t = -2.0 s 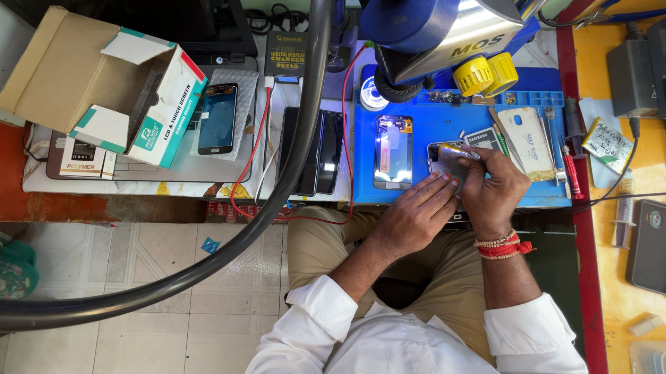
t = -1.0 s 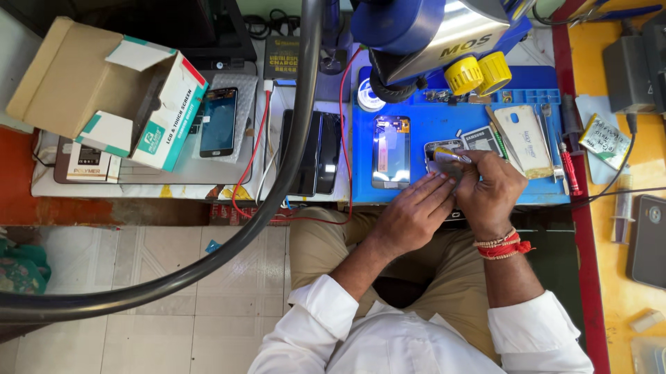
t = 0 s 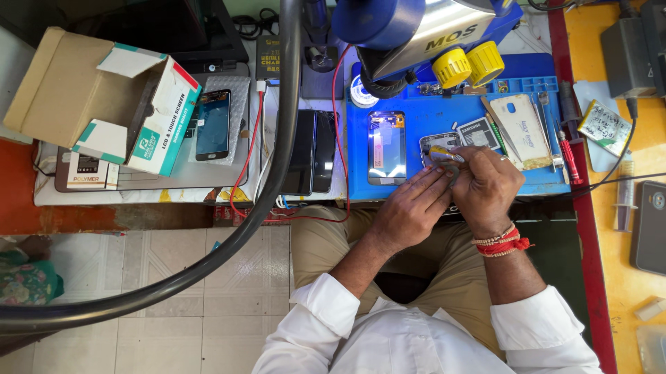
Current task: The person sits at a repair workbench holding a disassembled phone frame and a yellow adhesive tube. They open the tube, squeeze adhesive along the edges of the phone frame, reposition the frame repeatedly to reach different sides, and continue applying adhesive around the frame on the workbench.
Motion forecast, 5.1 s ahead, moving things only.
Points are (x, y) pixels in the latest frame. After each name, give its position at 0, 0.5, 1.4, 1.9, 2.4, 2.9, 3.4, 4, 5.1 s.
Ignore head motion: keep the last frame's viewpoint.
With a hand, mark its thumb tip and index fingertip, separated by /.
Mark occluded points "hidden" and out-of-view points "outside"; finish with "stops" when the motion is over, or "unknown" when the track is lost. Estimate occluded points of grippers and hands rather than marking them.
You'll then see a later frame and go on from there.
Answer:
yellow adhesive tube: (443, 155) (442, 157) (442, 165) (442, 164) (442, 167) (442, 171) (443, 173) (443, 179) (444, 184)
left hand: (444, 202)/(450, 185) (444, 201)/(451, 184) (442, 201)/(451, 186) (450, 217)/(445, 199) (450, 218)/(445, 201) (447, 217)/(444, 202) stops
right hand: (471, 161)/(458, 151) (469, 164)/(457, 153) (467, 171)/(456, 162) (467, 174)/(454, 162) (467, 177)/(455, 166) (467, 183)/(454, 171) (467, 184)/(455, 172) (464, 191)/(456, 178) (468, 194)/(457, 184)

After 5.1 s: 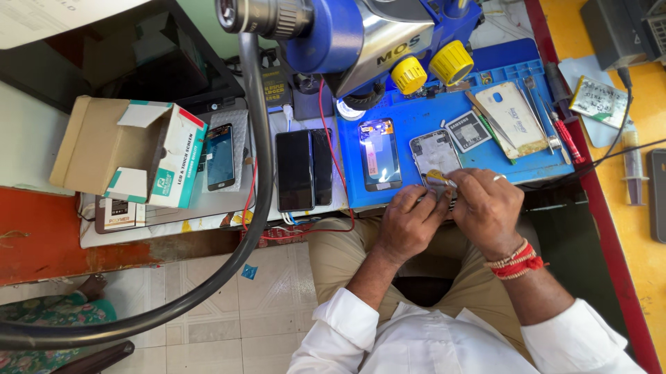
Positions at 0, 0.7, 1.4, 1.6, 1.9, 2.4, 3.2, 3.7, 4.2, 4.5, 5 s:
yellow adhesive tube: (439, 179) (439, 183) (442, 188) (442, 186) (444, 189) (468, 182) (422, 212) (444, 222) (438, 218) (453, 225) (454, 217)
left hand: (444, 210)/(447, 194) (443, 209)/(447, 193) (449, 212)/(447, 195) (451, 211)/(448, 193) (450, 212)/(447, 196) (451, 218)/(440, 198) (427, 225)/(428, 209) (440, 234)/(434, 220) (433, 230)/(435, 215) (444, 233)/(446, 222) (451, 230)/(452, 218)
right hand: (465, 185)/(451, 177) (463, 187)/(451, 179) (466, 188)/(454, 183) (470, 187)/(455, 182) (471, 189)/(456, 184) (480, 184)/(481, 178) (443, 234)/(445, 215) (446, 234)/(441, 220) (446, 231)/(440, 215) (456, 236)/(446, 222) (463, 233)/(476, 204)

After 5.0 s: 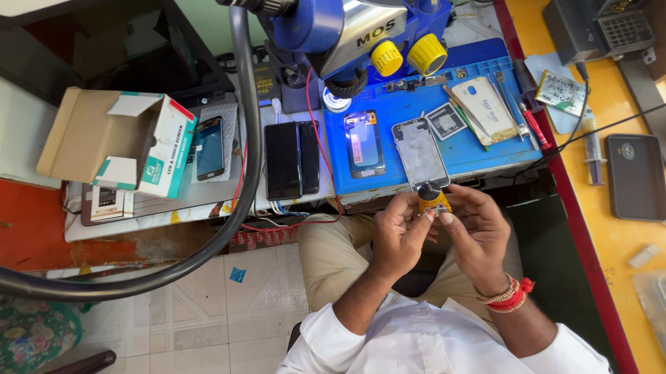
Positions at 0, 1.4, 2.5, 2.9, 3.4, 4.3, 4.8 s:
yellow adhesive tube: (433, 201) (474, 194) (472, 196) (491, 195) (483, 193) (472, 190) (470, 188)
left hand: (431, 212)/(431, 202) (412, 183)/(418, 194) (419, 181)/(425, 190) (419, 180)/(424, 188) (421, 183)/(427, 185) stops
right hand: (441, 215)/(453, 187) (478, 199)/(479, 189) (475, 202)/(482, 192) (492, 200)/(502, 190) (491, 197)/(496, 187) (482, 193)/(484, 185) (481, 192)/(480, 182)

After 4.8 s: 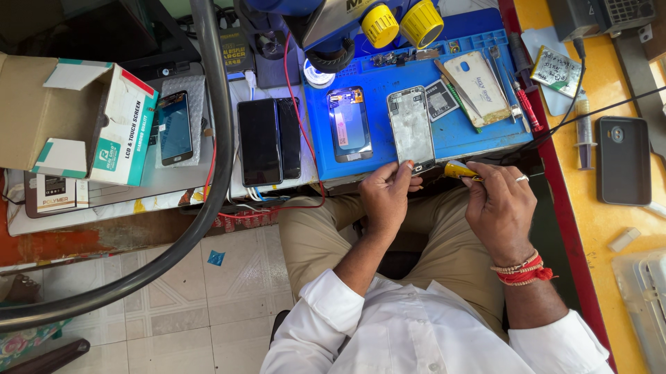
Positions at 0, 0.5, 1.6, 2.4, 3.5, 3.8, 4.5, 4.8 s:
disassembled phone frame: (411, 129) (412, 129) (410, 159) stops
yellow adhesive tube: (460, 171) (456, 176) (425, 127) (424, 125) (418, 129) stops
left hand: (409, 163)/(413, 164) (409, 163)/(413, 163) (403, 174)/(407, 181) stops
right hand: (471, 176)/(471, 165) (467, 180)/(467, 170) (437, 129)/(436, 114) (434, 121)/(435, 114) (441, 128)/(428, 122) (439, 130)/(429, 127) (439, 137)/(431, 130) (443, 139)/(432, 131)

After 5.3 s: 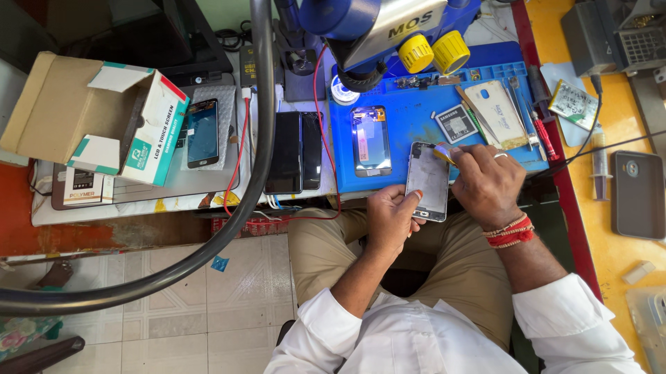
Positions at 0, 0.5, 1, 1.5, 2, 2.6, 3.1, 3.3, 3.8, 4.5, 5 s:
disassembled phone frame: (428, 182) (429, 182) (430, 181) (431, 180) (435, 181) (439, 182) stops
yellow adhesive tube: (443, 154) (448, 155) (451, 156) (457, 156) (460, 157) (461, 162) (462, 165) (462, 167) (462, 171) (463, 180) (463, 184)
left hand: (419, 192)/(422, 197) (420, 192)/(423, 198) (423, 192)/(425, 199) (425, 192)/(427, 199) (431, 195)/(430, 200) (438, 196)/(434, 204) (442, 197)/(435, 204) stops
right hand: (465, 165)/(455, 156) (472, 166)/(460, 157) (474, 165)/(464, 157) (477, 162)/(470, 162) (476, 167)/(472, 160) (467, 170)/(470, 166) (466, 173)/(474, 176) (466, 174)/(474, 179) (466, 177)/(474, 184) (465, 185)/(474, 192) (465, 190)/(475, 201)

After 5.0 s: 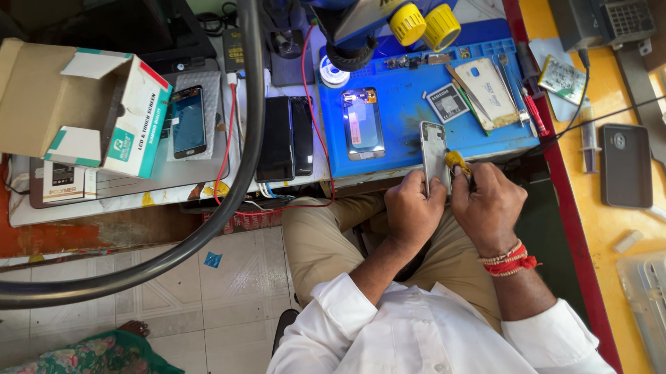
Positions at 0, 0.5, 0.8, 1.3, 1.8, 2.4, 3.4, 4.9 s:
yellow adhesive tube: (456, 162) (458, 166) (458, 172) (458, 178) (458, 182) (460, 192) (462, 202) (466, 217)
right hand: (458, 168)/(468, 179) (460, 172)/(469, 182) (460, 176)/(468, 183) (460, 183)/(467, 189) (461, 189)/(468, 196) (462, 196)/(469, 202) (464, 206)/(471, 214) (470, 220)/(482, 230)

